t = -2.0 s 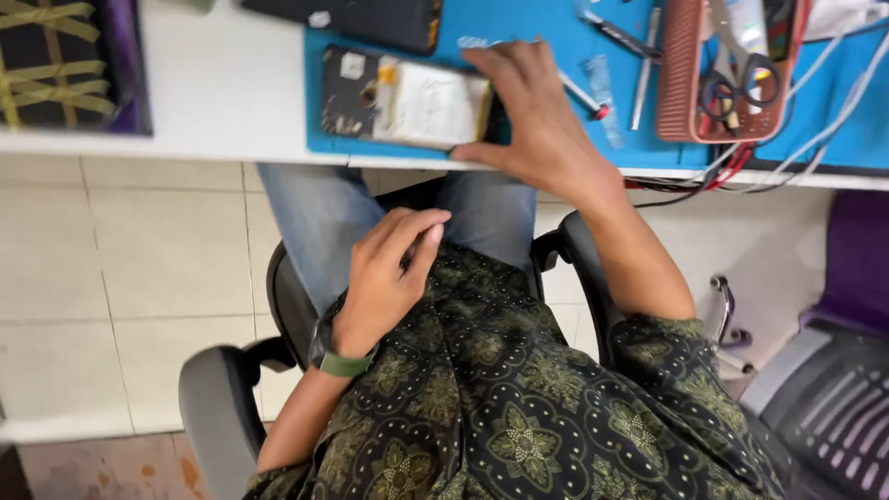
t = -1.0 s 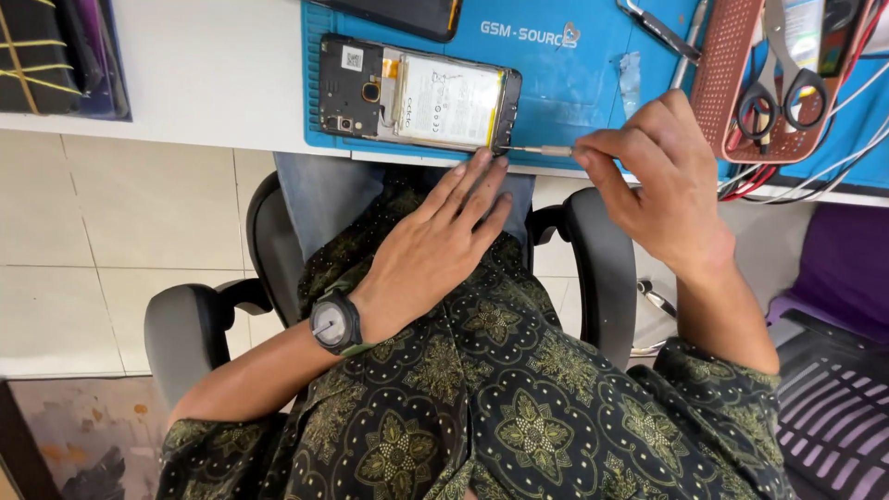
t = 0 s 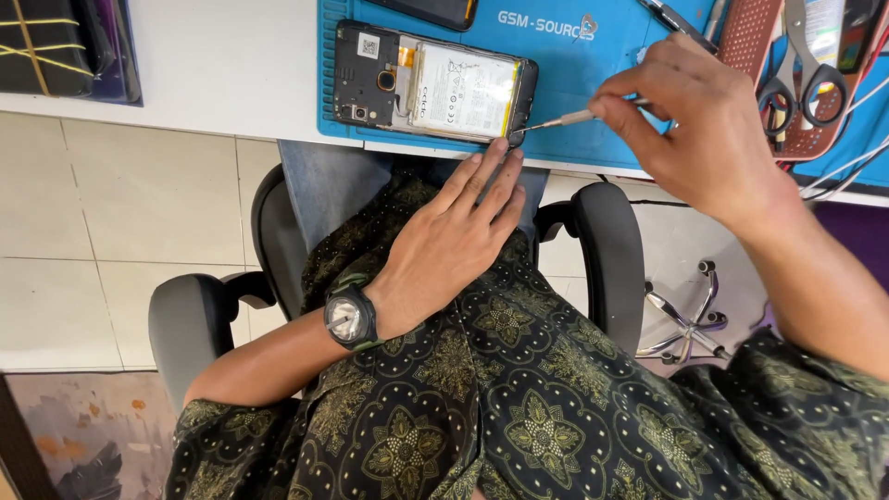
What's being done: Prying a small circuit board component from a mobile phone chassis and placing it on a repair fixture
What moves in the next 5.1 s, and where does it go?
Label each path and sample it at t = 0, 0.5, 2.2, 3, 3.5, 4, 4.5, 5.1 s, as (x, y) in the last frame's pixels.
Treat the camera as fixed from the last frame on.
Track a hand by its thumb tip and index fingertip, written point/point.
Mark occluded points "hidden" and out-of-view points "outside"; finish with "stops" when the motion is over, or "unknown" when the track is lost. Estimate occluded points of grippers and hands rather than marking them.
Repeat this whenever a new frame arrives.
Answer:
opened phone with exposed battery: (436, 83) (427, 70) (417, 72) (425, 61) (428, 61) (430, 63) (427, 63) (443, 85)
silver precision screwdriver with red cap: (586, 115) (540, 118) (563, 125) (561, 110) (572, 104) (562, 120) (548, 115) (584, 47)
left hand: (487, 222)/(519, 185) (501, 195)/(511, 173) unknown
right hand: (597, 104)/(604, 92) (535, 137)/(515, 83) (584, 117)/(582, 116) (563, 79)/(566, 78) (580, 73)/(578, 75) (546, 126)/(548, 79) (554, 105)/(561, 77) (593, 68)/(593, 48)

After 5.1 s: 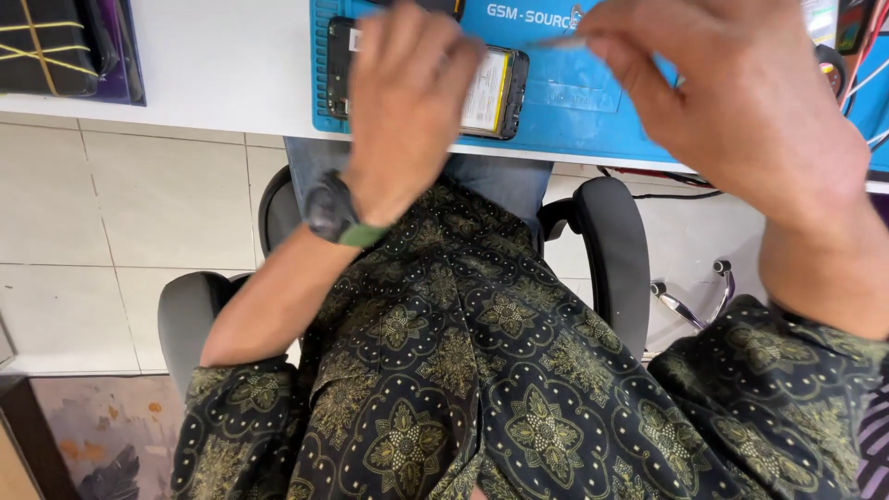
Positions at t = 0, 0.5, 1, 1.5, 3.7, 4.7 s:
opened phone with exposed battery: (438, 83) (438, 83) (427, 87) (437, 96) (413, 61) (437, 50)
silver precision screwdriver with red cap: (575, 39) (603, 57) (603, 66) (603, 66) (558, 11) (564, 2)
right hand: (587, 61)/(587, 43) (607, 91)/(621, 70) (517, 142)/(529, 100) (517, 147)/(534, 112) (551, 24)/(571, 3) outside

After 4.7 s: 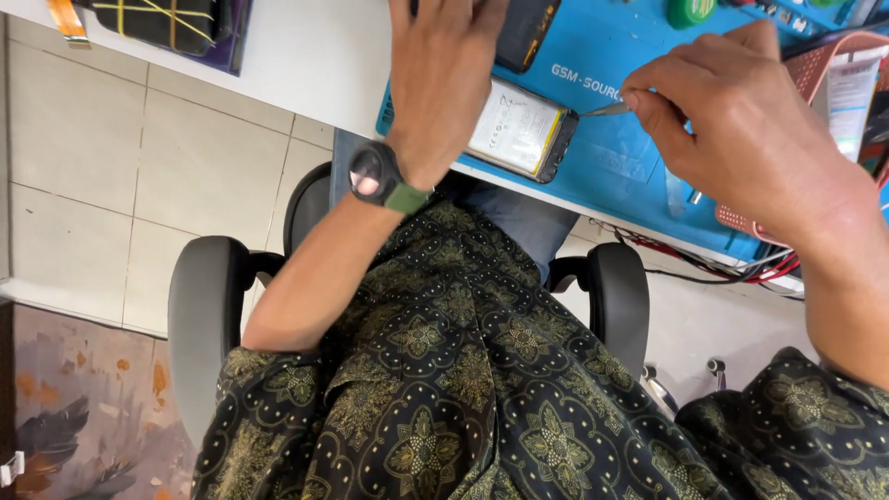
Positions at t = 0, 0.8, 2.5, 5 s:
opened phone with exposed battery: (500, 122) (499, 99) (495, 86) (495, 86)
silver precision screwdriver with red cap: (620, 107) (633, 100) (654, 94) hidden
right hand: (642, 104)/(626, 97) (655, 97)/(642, 84) (668, 116)/(669, 103) outside

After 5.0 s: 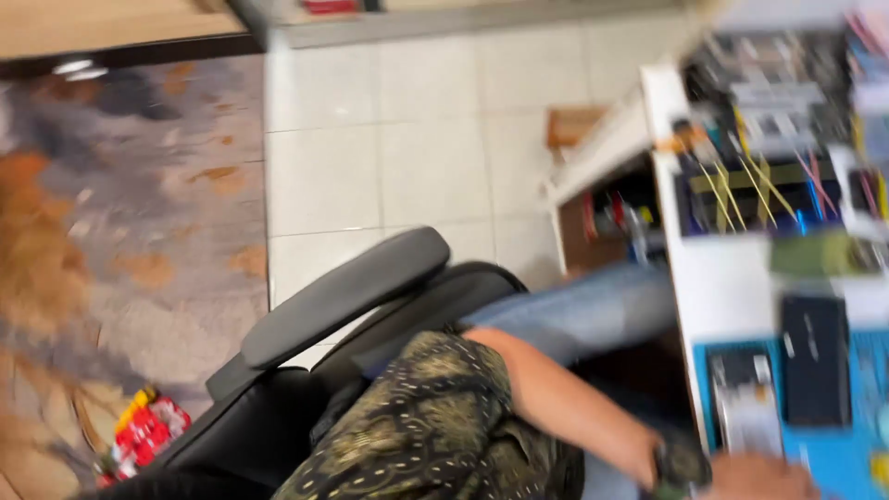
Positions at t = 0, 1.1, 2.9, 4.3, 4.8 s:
opened phone with exposed battery: (746, 414) (830, 453) (827, 453) (481, 169) (433, 165)
left hand: outside (700, 496)/outside (887, 415)/outside (459, 138)/(533, 142) (400, 139)/(477, 132)
right hand: (774, 406)/(768, 396) outside (741, 469)/(817, 495) (462, 340)/(463, 333) (414, 345)/(419, 330)

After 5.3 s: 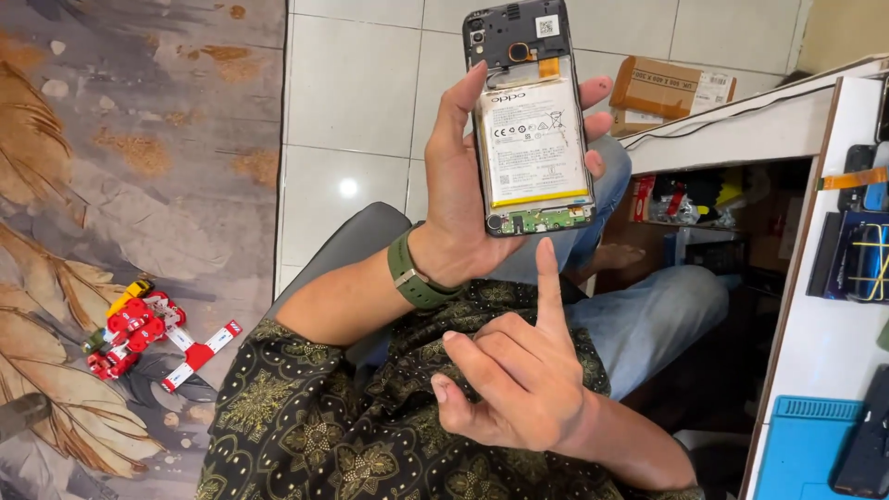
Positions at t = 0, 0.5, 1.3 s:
left hand: (481, 66)/(599, 81) (492, 68)/(597, 74) (507, 86)/(601, 93)
right hand: (443, 375)/(447, 340) (441, 374)/(446, 341) (450, 355)/(448, 334)

